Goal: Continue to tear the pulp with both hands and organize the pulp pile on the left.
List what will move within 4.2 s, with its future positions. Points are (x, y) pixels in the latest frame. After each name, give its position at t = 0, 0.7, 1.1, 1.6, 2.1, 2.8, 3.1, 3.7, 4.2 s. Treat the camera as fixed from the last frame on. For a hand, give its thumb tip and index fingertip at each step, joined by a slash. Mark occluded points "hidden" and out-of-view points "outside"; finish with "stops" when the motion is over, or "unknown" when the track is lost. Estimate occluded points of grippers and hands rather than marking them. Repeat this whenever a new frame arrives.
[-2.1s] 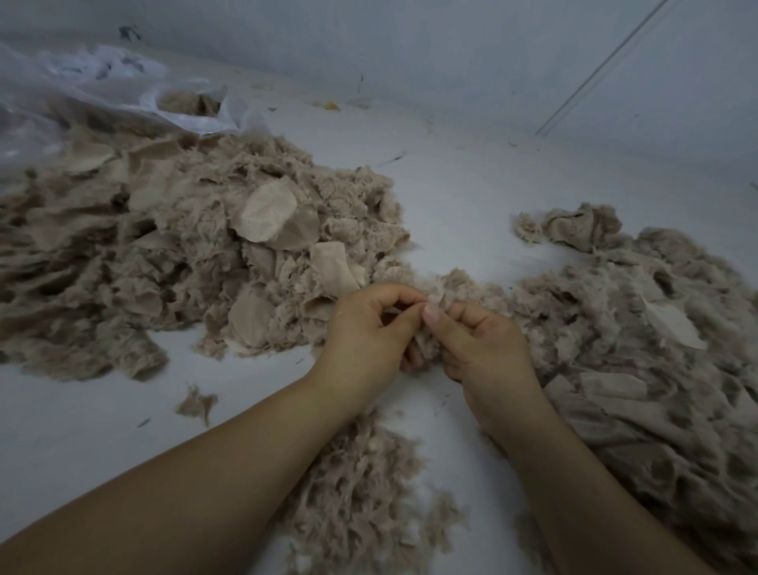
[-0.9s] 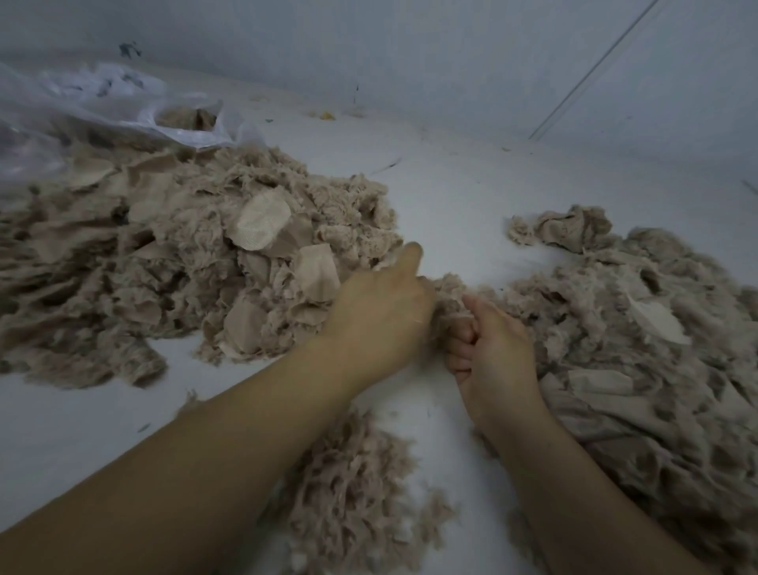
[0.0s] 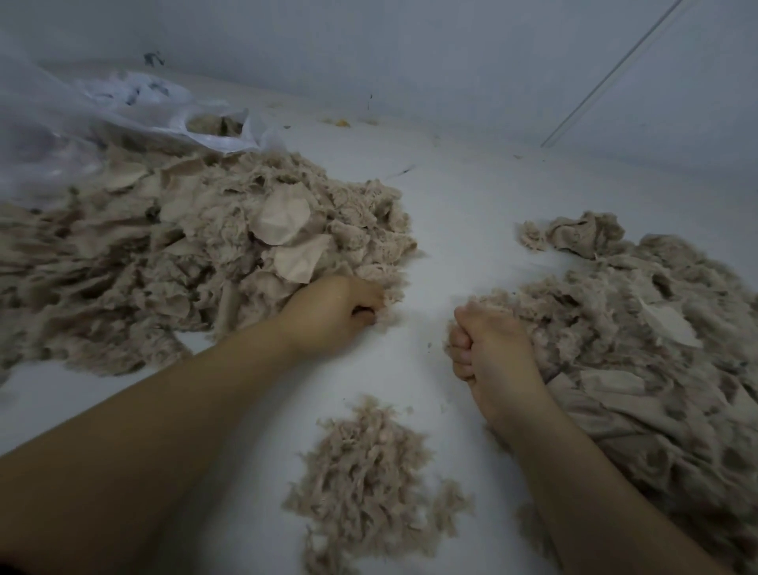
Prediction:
crumpled beige pulp piece: hidden (418, 321) (434, 330) (423, 339) (437, 351) (422, 341) (421, 335) (417, 341) (418, 329)
left hand: (370, 311)/(371, 317) (412, 294)/(425, 301) (414, 401)/(414, 404) (420, 319)/(421, 319) (431, 340)/(428, 308) (417, 321)/(411, 302) (407, 315)/(406, 308) (410, 313)/(419, 304) (419, 319)/(410, 299)
right hand: (454, 310)/(460, 314) (414, 311)/(412, 345) (437, 315)/(436, 329) (431, 329)/(420, 326) (430, 327)/(418, 329) (426, 323)/(432, 334) (433, 316)/(433, 337) (418, 317)/(408, 335) (414, 326)/(406, 334)

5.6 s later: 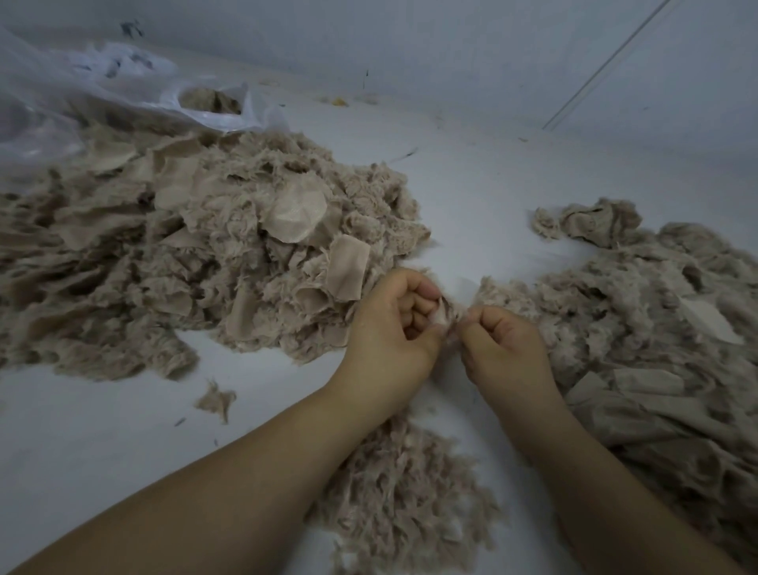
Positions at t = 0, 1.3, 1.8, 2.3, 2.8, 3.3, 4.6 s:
large heap of beige pulp: (216, 247) (213, 241) (213, 227) (214, 243) stops
left hand: (441, 324)/(438, 301) (375, 284)/(369, 279) (360, 275)/(373, 265) (406, 299)/(406, 293) (479, 306)/(513, 275) (416, 293)/(422, 300) (431, 300)/(449, 298)
right hand: (460, 325)/(460, 345) (485, 308)/(488, 291) (470, 313)/(475, 289) (468, 309)/(472, 286) (479, 304)/(479, 277) (485, 308)/(505, 299) (470, 295)/(469, 312)

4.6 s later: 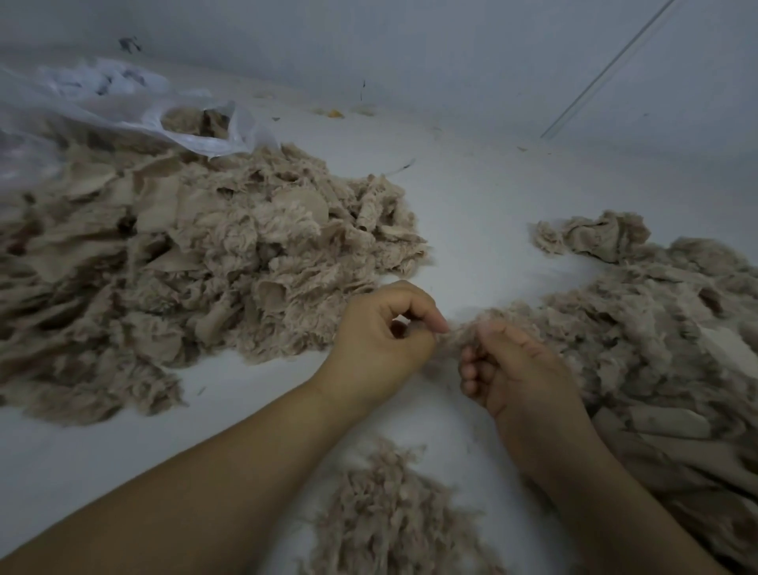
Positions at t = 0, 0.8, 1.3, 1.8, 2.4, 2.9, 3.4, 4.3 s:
ragged beige pulp piece: (462, 334) (451, 355) (446, 344) (443, 334) (387, 298) hidden hidden hidden
small clump of pulp scraps: hidden (495, 338) (495, 338) (495, 338) (495, 338) (495, 338) (495, 338) (468, 347)
left hand: (427, 331)/(447, 330) (432, 329)/(440, 343) (443, 325)/(435, 340) (431, 307)/(427, 324) (377, 288)/(368, 295) (479, 361)/(507, 339) (461, 413)/(478, 397) (416, 365)/(465, 321)
right hand: (470, 324)/(469, 345) (461, 334)/(451, 332) (460, 328)/(450, 346) (435, 345)/(444, 379) (416, 414)/(402, 391) (514, 318)/(505, 339) (539, 326)/(527, 323) (479, 336)/(477, 337)

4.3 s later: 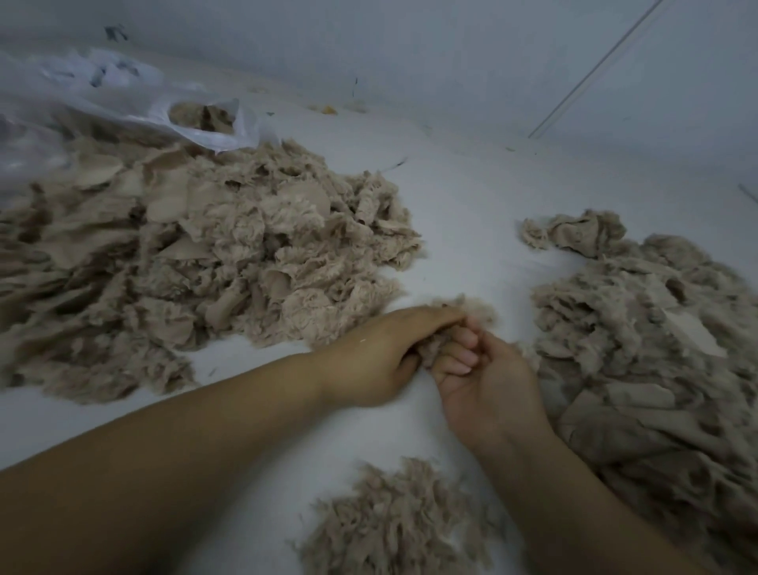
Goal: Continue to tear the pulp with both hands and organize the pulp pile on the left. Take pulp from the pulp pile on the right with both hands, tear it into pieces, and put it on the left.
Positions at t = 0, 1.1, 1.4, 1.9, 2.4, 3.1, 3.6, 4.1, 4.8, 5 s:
small clump of pulp scraps: (462, 326) (438, 322) stops
frayed beige pulp piece: hidden (411, 324) (418, 314) (394, 327) (417, 331) (402, 336) (398, 368) (420, 354) (372, 304) (352, 310)
left hand: (412, 348)/(457, 307) (401, 315)/(400, 327) (393, 305)/(392, 308) (406, 336)/(396, 317) (417, 352)/(406, 331) (381, 322)/(386, 318) (405, 321)/(418, 321) (378, 341)/(372, 363) (352, 292)/(346, 295) (306, 305)/(315, 302)
right hand: (470, 322)/(468, 321) (449, 323)/(435, 324) (453, 319)/(451, 328) (420, 322)/(418, 324) (425, 322)/(433, 333) (418, 322)/(423, 336) (399, 339)/(398, 346) (421, 331)/(442, 343) (413, 346)/(415, 336) (422, 341)/(423, 333)

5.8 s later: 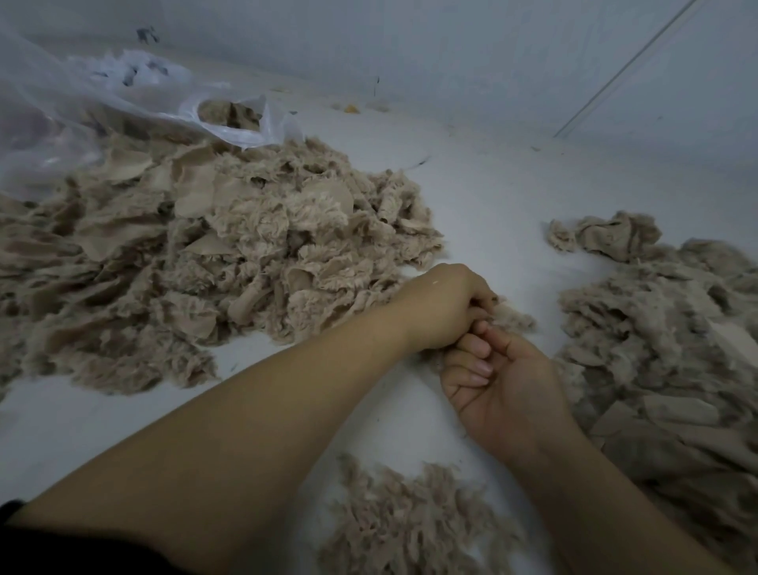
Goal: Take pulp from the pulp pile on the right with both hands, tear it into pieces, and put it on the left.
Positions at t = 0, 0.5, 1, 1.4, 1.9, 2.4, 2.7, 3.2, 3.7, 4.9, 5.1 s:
smooth beige pulp flake: hidden (467, 335) (458, 349) (440, 330) (433, 331) (439, 328) (431, 336) (389, 319) (353, 305) (353, 305) hidden
pale beige pulp flake: hidden hidden hidden hidden hidden hidden hidden hidden (454, 331) (430, 336) (421, 334)
left hand: (479, 308)/(488, 311) (441, 337)/(448, 344) (444, 348)/(436, 350) (429, 310)/(424, 328) (436, 348)/(410, 340) (387, 433)/(380, 429) (433, 337)/(434, 308) (391, 317)/(393, 315) (438, 330)/(440, 342) (434, 316)/(435, 342) (441, 330)/(431, 318)
right hand: (476, 327)/(481, 329) (478, 310)/(454, 315) (468, 316)/(430, 316) (448, 335)/(467, 351) (451, 314)/(452, 338) (459, 314)/(462, 332) (447, 317)/(448, 333) (466, 319)/(463, 331) (468, 322)/(452, 313) (442, 324)/(442, 338) (444, 329)/(445, 333)

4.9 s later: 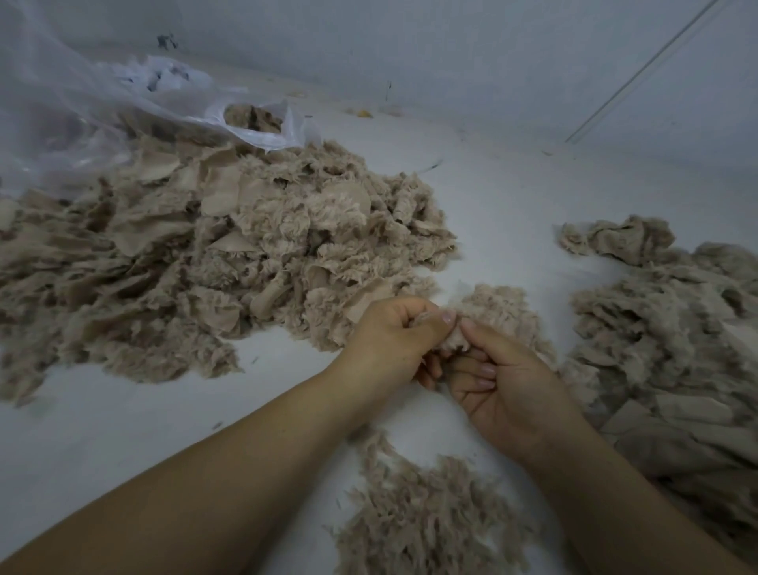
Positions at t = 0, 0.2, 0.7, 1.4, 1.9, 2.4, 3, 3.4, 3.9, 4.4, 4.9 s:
pale beige pulp flake: (445, 332) (436, 331) (448, 335) (443, 334) (393, 324) (350, 315) (350, 315) (350, 315) (350, 315) hidden hidden
left hand: (449, 313)/(451, 338) (456, 327)/(447, 315) (433, 295)/(425, 337) (449, 323)/(433, 307) (384, 317)/(386, 315) (434, 319)/(441, 324) (436, 309)/(433, 317) (457, 348)/(436, 371) (457, 329)/(478, 334) (439, 324)/(433, 336) (457, 337)/(447, 355)
right hand: (458, 320)/(457, 333) (460, 325)/(460, 330) (452, 326)/(456, 333) (455, 327)/(463, 336) (477, 324)/(475, 329) (481, 326)/(456, 315) (480, 326)/(469, 320) (481, 325)/(479, 322) (485, 313)/(481, 312) (483, 319)/(478, 324) (458, 319)/(446, 343)

